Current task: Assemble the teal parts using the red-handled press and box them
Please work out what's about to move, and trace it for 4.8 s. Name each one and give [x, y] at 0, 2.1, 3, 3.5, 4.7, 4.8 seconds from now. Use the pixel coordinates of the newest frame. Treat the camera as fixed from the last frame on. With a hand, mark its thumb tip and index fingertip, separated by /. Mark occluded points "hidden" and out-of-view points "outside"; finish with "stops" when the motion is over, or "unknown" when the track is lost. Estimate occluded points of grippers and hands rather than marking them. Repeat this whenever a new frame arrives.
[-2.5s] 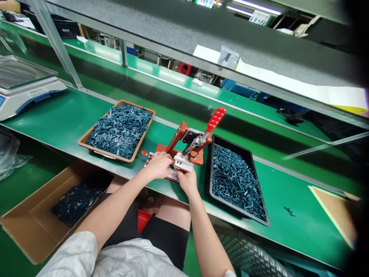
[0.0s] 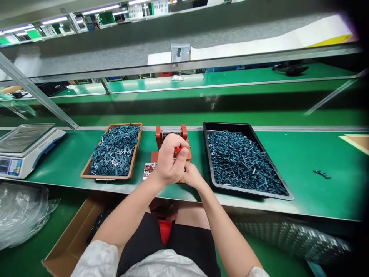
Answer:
large red ribbed press handle: [178, 150] [172, 114] stops
small teal plastic part: hidden [101, 181] [101, 160] [151, 168] hidden hidden
small teal plastic part: hidden [220, 169] [231, 160] [189, 180] hidden hidden
left hand: [184, 144]/[186, 144] [106, 180]/[107, 178] [107, 156]/[107, 156] [150, 170]/[151, 168] [172, 173]/[170, 169] [171, 173]/[170, 169]
right hand: [180, 170]/[174, 168] [216, 170]/[219, 170] [230, 160]/[227, 159] [190, 182]/[187, 183] [174, 167]/[170, 163] [175, 168]/[170, 164]

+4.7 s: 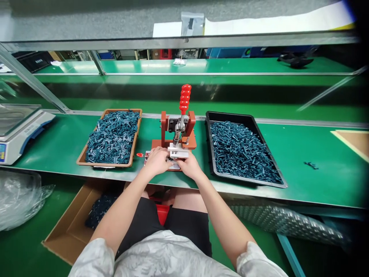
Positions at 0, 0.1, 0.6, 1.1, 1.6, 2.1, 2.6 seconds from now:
left hand: [172, 163]/[170, 159] [172, 162]/[170, 159] [146, 146]/[145, 141] [162, 146]/[160, 134] [191, 110]/[186, 85] [195, 97]/[198, 98] [158, 154]/[158, 155]

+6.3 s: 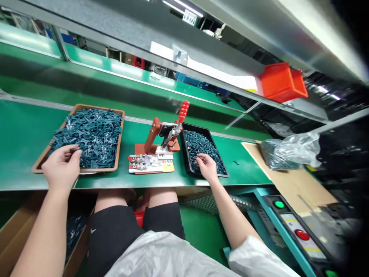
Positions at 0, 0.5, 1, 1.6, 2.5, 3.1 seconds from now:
small teal plastic part: [75, 151] [150, 164] hidden hidden hidden hidden
small teal plastic part: [198, 157] [188, 169] [175, 169] [166, 162] hidden hidden
left hand: [126, 152]/[128, 148] [147, 165]/[149, 165] [153, 161]/[153, 162] [155, 167]/[153, 164] [155, 166]/[154, 163] [149, 160]/[149, 153]
right hand: [195, 156]/[196, 156] [187, 170]/[182, 168] [175, 169]/[171, 170] [166, 162]/[164, 162] [158, 163]/[155, 159] [161, 162]/[156, 159]

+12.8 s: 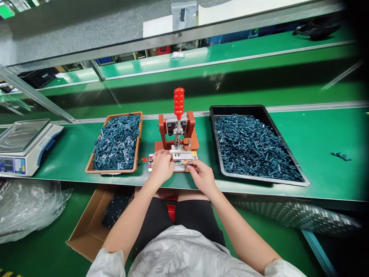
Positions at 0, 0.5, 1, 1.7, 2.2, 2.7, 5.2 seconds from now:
large red ribbed press handle: [179, 102] [179, 102] [179, 102] [179, 102] [179, 102] [179, 102] [189, 139]
small teal plastic part: [189, 165] [194, 158] hidden hidden hidden hidden hidden
left hand: [172, 159]/[174, 161] [170, 158]/[174, 159] [176, 162]/[175, 161] [177, 163]/[176, 160] [154, 156]/[150, 149] [166, 148]/[164, 136] [190, 142]/[194, 141]
right hand: [189, 165]/[187, 164] [190, 158]/[190, 158] [185, 159]/[182, 158] [181, 159]/[176, 156] [182, 159]/[177, 158] [186, 158]/[183, 158] unknown

